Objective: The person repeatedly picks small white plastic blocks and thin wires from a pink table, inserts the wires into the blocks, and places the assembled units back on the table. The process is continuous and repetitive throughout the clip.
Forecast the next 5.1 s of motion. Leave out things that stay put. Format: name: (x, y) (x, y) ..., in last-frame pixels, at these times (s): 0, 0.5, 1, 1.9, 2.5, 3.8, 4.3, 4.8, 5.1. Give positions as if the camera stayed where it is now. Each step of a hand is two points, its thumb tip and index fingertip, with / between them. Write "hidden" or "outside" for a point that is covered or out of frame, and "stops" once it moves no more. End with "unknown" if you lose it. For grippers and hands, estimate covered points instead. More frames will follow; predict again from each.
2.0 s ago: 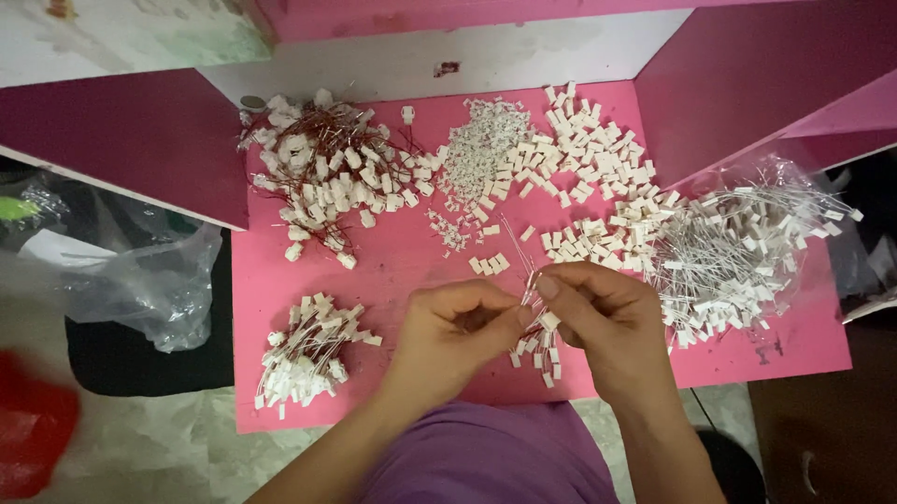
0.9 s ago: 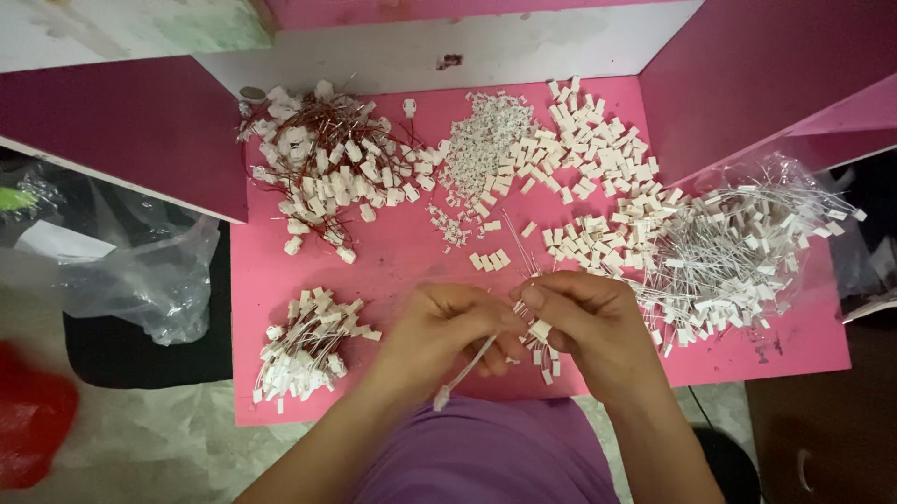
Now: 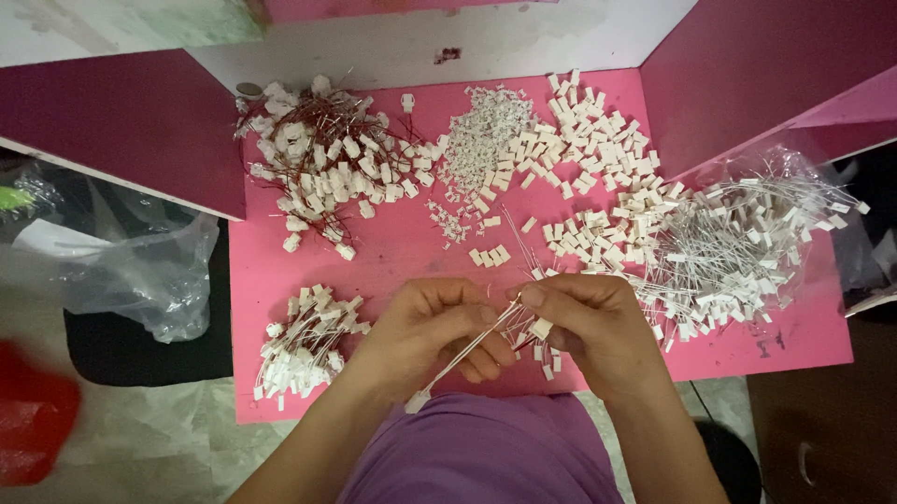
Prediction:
white two-wire lead with plug: (461, 354) (455, 354) (460, 353) (499, 318) (497, 317) hidden hidden (493, 322) (461, 319)
small white plastic block: (540, 328) (536, 327) (535, 328) (534, 303) (529, 314) hidden hidden (512, 316) (509, 311)
left hand: (486, 309)/(493, 323) (477, 305)/(492, 319) (486, 303)/(495, 324) (485, 328)/(483, 324) (485, 321)/(481, 326) (485, 322)/(480, 332) (486, 325)/(485, 326) (485, 318)/(494, 327) (491, 325)/(491, 311)
right hand: (537, 290)/(522, 295) (534, 293)/(519, 292) (534, 296)/(520, 294) (551, 277)/(527, 291) (538, 291)/(524, 300) (512, 298)/(502, 295) (502, 298)/(495, 301) (523, 292)/(506, 309) (524, 292)/(504, 301)

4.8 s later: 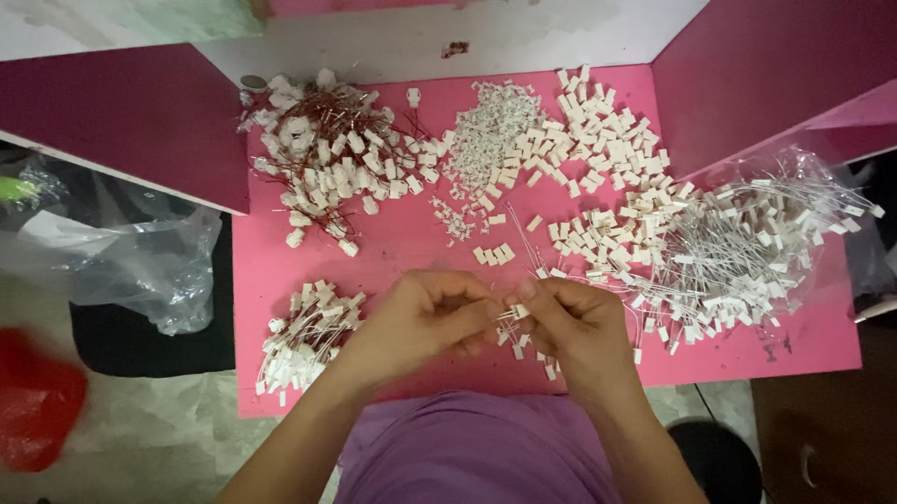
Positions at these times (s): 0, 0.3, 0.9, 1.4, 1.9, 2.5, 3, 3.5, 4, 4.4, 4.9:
white two-wire lead with plug: (499, 316) (466, 313) (478, 313) (480, 309) (488, 309) (467, 319) (464, 323) (467, 308) (475, 296) (462, 292) (462, 293)
white connector with red wires: hidden hidden (491, 362) (488, 362) (464, 300) hidden hidden (453, 327) hidden hidden hidden
small white plastic block: (519, 311) (515, 306) (515, 307) (510, 303) (519, 306) (505, 304) (498, 311) (485, 305) (496, 294) (494, 284) (490, 285)
bunch of tiny white plastic inserts: (457, 218) (457, 218) (457, 218) (457, 218) (457, 218) (467, 209) (466, 224) (439, 235) stops
left hand: (491, 313)/(500, 322) (497, 320)/(497, 306) (497, 319)/(494, 305) (495, 315)/(491, 295) (426, 241)/(424, 233) (459, 204)/(458, 202) (446, 250)/(450, 235) (474, 293)/(481, 283) (479, 292)/(486, 273) (478, 294)/(485, 272) (472, 296)/(480, 268)
right hand: (530, 287)/(513, 303) (531, 287)/(510, 296) (526, 288)/(512, 299) (525, 284)/(505, 299) (526, 295)/(514, 300) (509, 287)/(502, 298) (501, 297)/(496, 307) (493, 291)/(477, 292) (509, 282)/(491, 283) (514, 281)/(502, 278) (513, 281)/(507, 285)

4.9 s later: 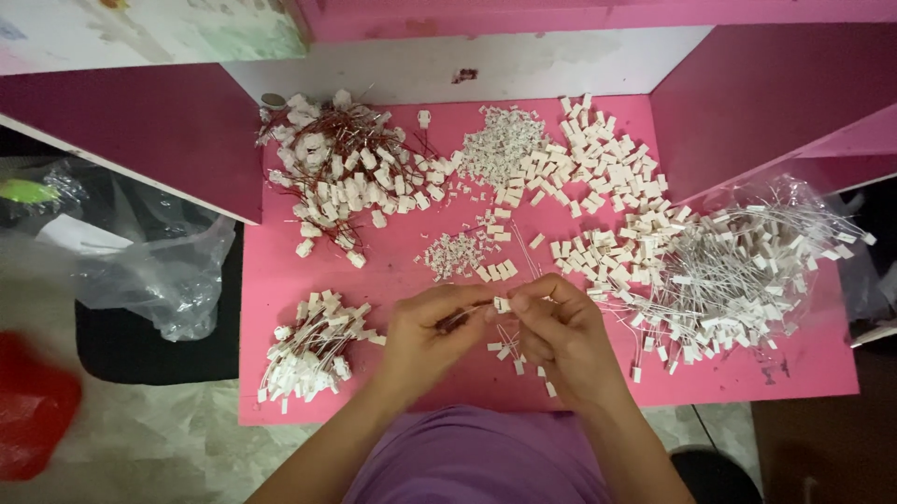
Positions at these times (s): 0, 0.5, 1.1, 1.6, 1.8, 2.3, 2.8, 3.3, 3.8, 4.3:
small white plastic block: (502, 304) (481, 321) hidden hidden hidden hidden hidden hidden hidden hidden
white connector with red wires: (356, 259) (356, 259) (368, 260) (443, 329) (473, 331) (484, 354) (467, 357) (457, 373) (444, 391) (426, 375)
small white plastic block: hidden hidden (542, 332) (469, 344) (477, 347) (508, 359) hidden hidden hidden (512, 326)
left hand: (484, 314)/(492, 287) (476, 336)/(479, 312) (361, 266)/(361, 255) (429, 329)/(432, 320) (451, 325)/(451, 307) (463, 317)/(477, 326) (462, 288)/(469, 283) (501, 338)/(498, 335) (501, 337)/(498, 341) (457, 317)/(459, 321)
right hand: (524, 301)/(517, 304) (491, 319)/(491, 319) (531, 295)/(519, 307) (454, 318)/(447, 334) (476, 315)/(463, 327) (495, 326)/(468, 343) (469, 372)/(454, 358) (531, 314)/(518, 314) (523, 317)/(508, 316) (533, 315)/(507, 289)

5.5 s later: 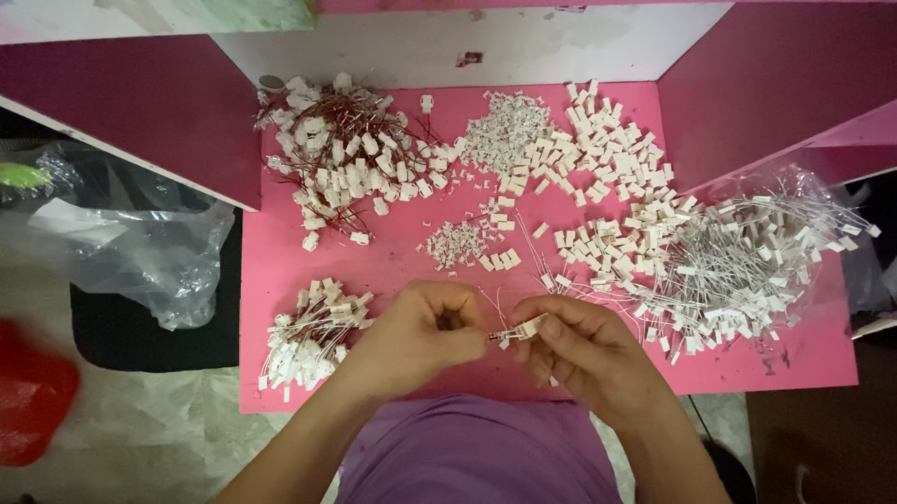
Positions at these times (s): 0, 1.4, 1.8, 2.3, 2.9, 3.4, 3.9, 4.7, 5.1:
white connector with red wires: hidden (461, 344) (463, 342) (455, 367) hidden hidden hidden hidden hidden
small white plastic block: (531, 328) (505, 339) (513, 316) (518, 314) (517, 298) (517, 302) (524, 317) (543, 327) (583, 336)
left hand: (481, 344)/(469, 349) (431, 251)/(426, 245) (437, 241)/(442, 239) (500, 296)/(506, 283) (500, 313)/(510, 288) (505, 318)/(515, 284) (509, 336)/(523, 307) (534, 359)/(548, 319) (522, 350)/(528, 342)
right hand: (551, 321)/(517, 317) (520, 332)/(506, 329) (517, 299)/(521, 324) (523, 298)/(505, 300) (538, 291)/(527, 293) (540, 299)/(529, 299) (543, 312)/(536, 313) (559, 317)/(550, 321) (588, 318)/(588, 331)

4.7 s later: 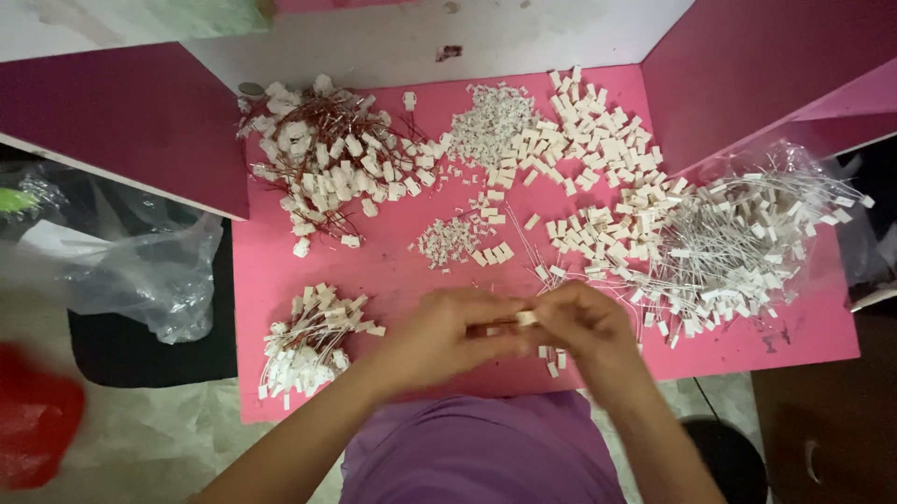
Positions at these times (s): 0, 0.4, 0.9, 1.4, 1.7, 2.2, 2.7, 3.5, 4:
white connector with red wires: hidden hidden (505, 383) (476, 401) (486, 393) (525, 379) (499, 386) (482, 388) hidden
small white plastic block: (527, 318) (572, 325) (530, 337) (505, 357) (520, 354) (575, 305) (569, 307) (557, 316) (541, 313)
white two-wire lead with plug: hidden (533, 328) (535, 310) (504, 279) (493, 296) (547, 296) (522, 298) (528, 295) (521, 283)
left hand: (519, 350)/(532, 310) (514, 344)/(521, 335) (522, 311)/(538, 293) (497, 247)/(505, 240) (500, 250)/(512, 255) (534, 314)/(549, 310) (510, 294)/(527, 314) (515, 310)/(525, 306) (513, 298)/(515, 294)
right hand: (543, 307)/(535, 312) (576, 307)/(577, 320) (527, 321)/(529, 330) (496, 334)/(494, 347) (514, 330)/(499, 319) (584, 270)/(565, 277) (574, 274)/(560, 278) (556, 284)/(540, 279) (545, 287)/(534, 275)

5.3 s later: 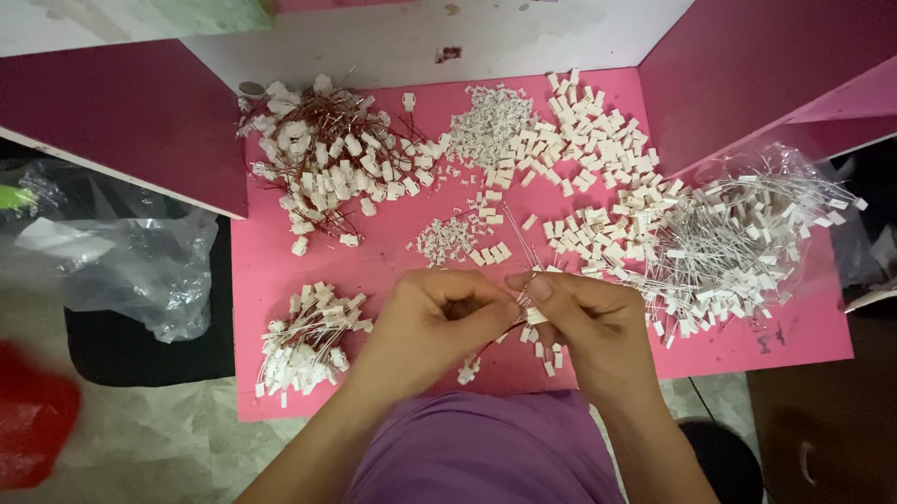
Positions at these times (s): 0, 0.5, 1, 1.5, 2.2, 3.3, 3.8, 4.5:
white connector with red wires: (468, 371) hidden hidden hidden hidden (460, 303) hidden hidden
small white plastic block: (535, 315) (528, 314) (542, 301) (518, 307) (518, 303) (496, 301) (503, 291) (500, 304)
white two-wire lead with plug: (519, 298) (507, 298) (507, 311) (492, 313) (463, 311) (477, 301) (470, 294) hidden
left hand: (508, 312)/(515, 317) (499, 315)/(495, 318) (488, 323)/(472, 329) (493, 320)/(466, 330) (487, 312)/(483, 320) (468, 279)/(472, 260) (493, 300)/(501, 284) (491, 316)/(495, 293)
right hand: (540, 283)/(519, 284) (533, 289)/(510, 277) (552, 306)/(530, 295) (514, 316)/(499, 303) (516, 308)/(499, 297) (504, 295)/(497, 297) (521, 289)/(516, 286) (517, 300)/(515, 304)

